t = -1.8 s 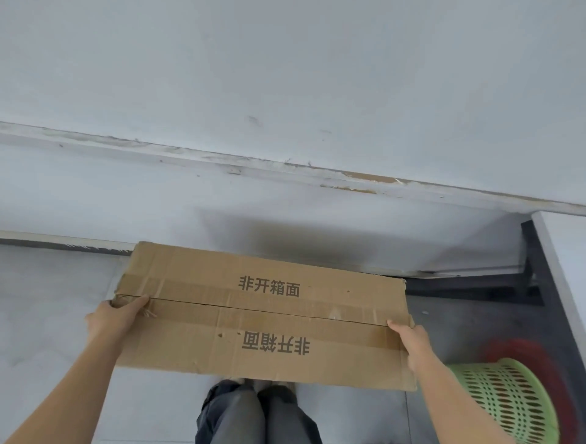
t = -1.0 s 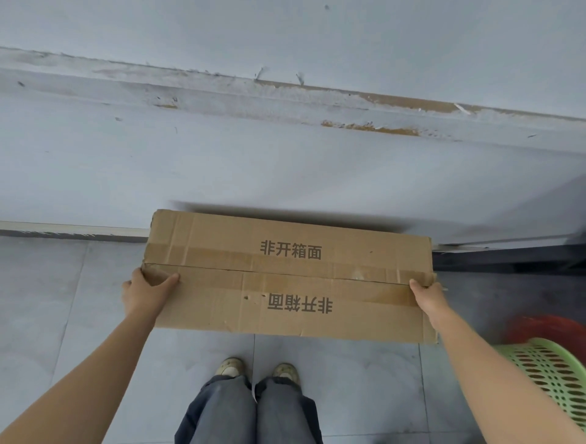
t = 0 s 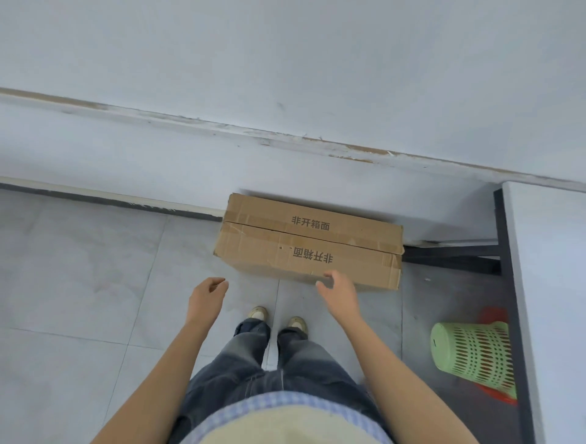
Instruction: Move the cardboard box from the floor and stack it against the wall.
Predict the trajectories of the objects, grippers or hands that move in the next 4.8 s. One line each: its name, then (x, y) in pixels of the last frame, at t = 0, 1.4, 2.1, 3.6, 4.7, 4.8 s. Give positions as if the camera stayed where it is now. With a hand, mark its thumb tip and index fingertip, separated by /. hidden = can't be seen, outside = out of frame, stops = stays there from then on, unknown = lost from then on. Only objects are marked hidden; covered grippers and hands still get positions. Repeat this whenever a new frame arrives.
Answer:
left hand: (223, 282)/(224, 281) (237, 318)/(223, 327) outside outside unknown
right hand: (319, 280)/(324, 271) (216, 416)/(234, 418) outside outside unknown

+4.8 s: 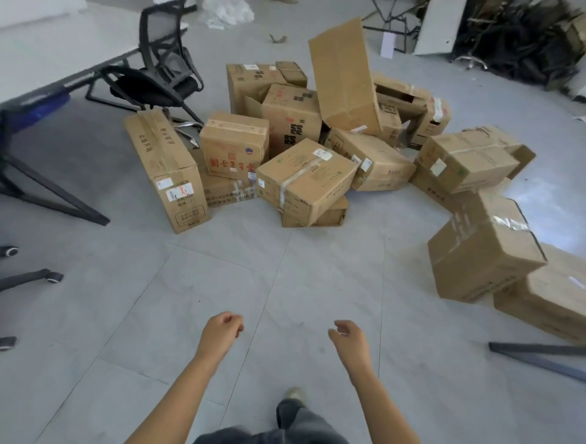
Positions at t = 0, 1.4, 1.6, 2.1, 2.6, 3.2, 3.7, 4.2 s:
left hand: (241, 320)/(245, 329) (93, 158)/(97, 158) (102, 141)/(107, 143) (86, 102)/(84, 104) (108, 95)/(112, 100) (128, 107)/(129, 109) (144, 116)/(142, 114) (149, 122)/(145, 117)
right hand: (331, 332)/(334, 323) (160, 152)/(165, 154) (158, 137)/(162, 141) (149, 125)/(156, 130) (148, 130)/(155, 136) (161, 144)/(169, 155) (172, 157)/(178, 167) (171, 163)/(178, 177)

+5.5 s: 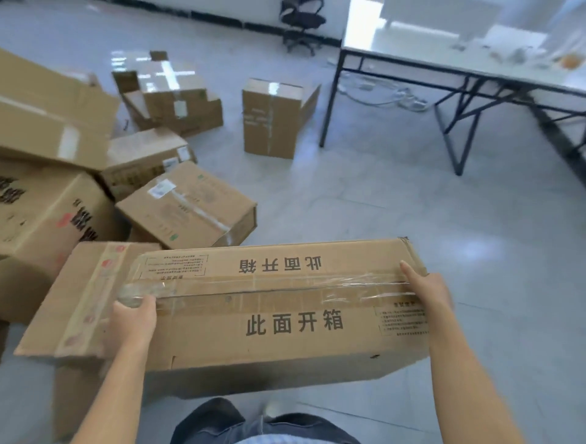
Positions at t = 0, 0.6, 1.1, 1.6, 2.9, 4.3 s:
long taped cardboard box printed 此面开箱: (279, 307) (355, 245) (409, 240) (506, 262) outside outside
left hand: (145, 297)/(121, 308) (285, 174)/(263, 177) (374, 157)/(356, 153) (488, 169)/(465, 164) outside outside
right hand: (401, 260)/(414, 280) (484, 262)/(497, 297) (536, 312)/(529, 349) outside outside outside

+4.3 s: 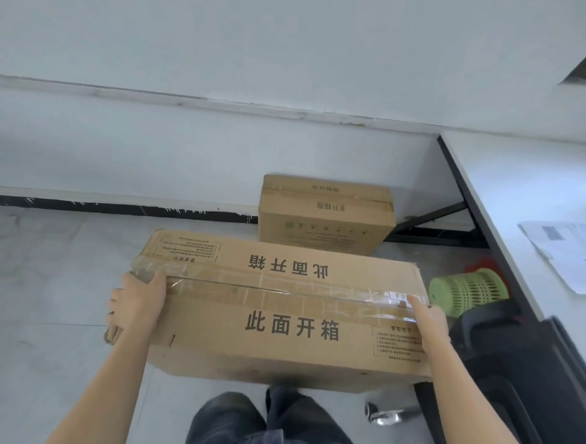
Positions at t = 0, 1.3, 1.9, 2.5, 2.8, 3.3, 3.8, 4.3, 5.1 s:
long taped cardboard box printed 此面开箱: (279, 302) (321, 236) (320, 241) (323, 236) (323, 236) (323, 236) (323, 236) hidden hidden
left hand: (161, 272)/(133, 279) (263, 232)/(246, 234) (263, 239)/(247, 243) (273, 239)/(264, 244) (276, 243)/(277, 247) (203, 277)/(210, 279) (132, 403)/(146, 398) outside outside
right hand: (408, 294)/(418, 309) (382, 240)/(391, 246) (380, 244)/(398, 249) (349, 225)/(360, 224) (332, 218)/(333, 214) (251, 242)/(247, 235) (160, 318)/(153, 312) (42, 413)/(29, 418) outside

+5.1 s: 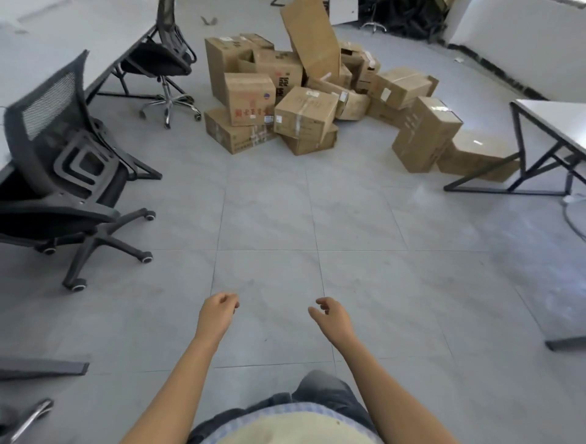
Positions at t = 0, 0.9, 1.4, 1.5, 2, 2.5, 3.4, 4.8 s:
left hand: (234, 297)/(239, 306) (310, 187)/(314, 190) (327, 121)/(328, 125) (328, 126)/(329, 131) (337, 104)/(339, 106) (336, 88)/(338, 89) (333, 66)/(335, 66) (326, 95)/(321, 101)
right hand: (310, 307)/(317, 300) (363, 197)/(366, 200) (373, 135)/(376, 138) (371, 137)/(375, 141) (375, 110)/(377, 114) (368, 94)/(369, 99) (357, 70)/(357, 74) (341, 83)/(338, 86)

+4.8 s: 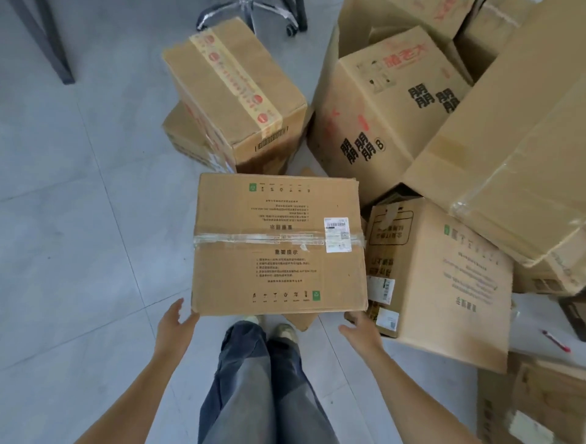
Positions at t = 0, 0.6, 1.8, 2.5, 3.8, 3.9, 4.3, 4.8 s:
cardboard computer box with green logos and shipping label: (278, 244) (275, 240) (220, 351) outside hidden hidden hidden hidden
left hand: (196, 310)/(182, 297) (207, 314)/(189, 305) outside outside unknown
right hand: (338, 325)/(348, 312) (349, 305)/(363, 293) (320, 263)/(327, 218) outside unknown

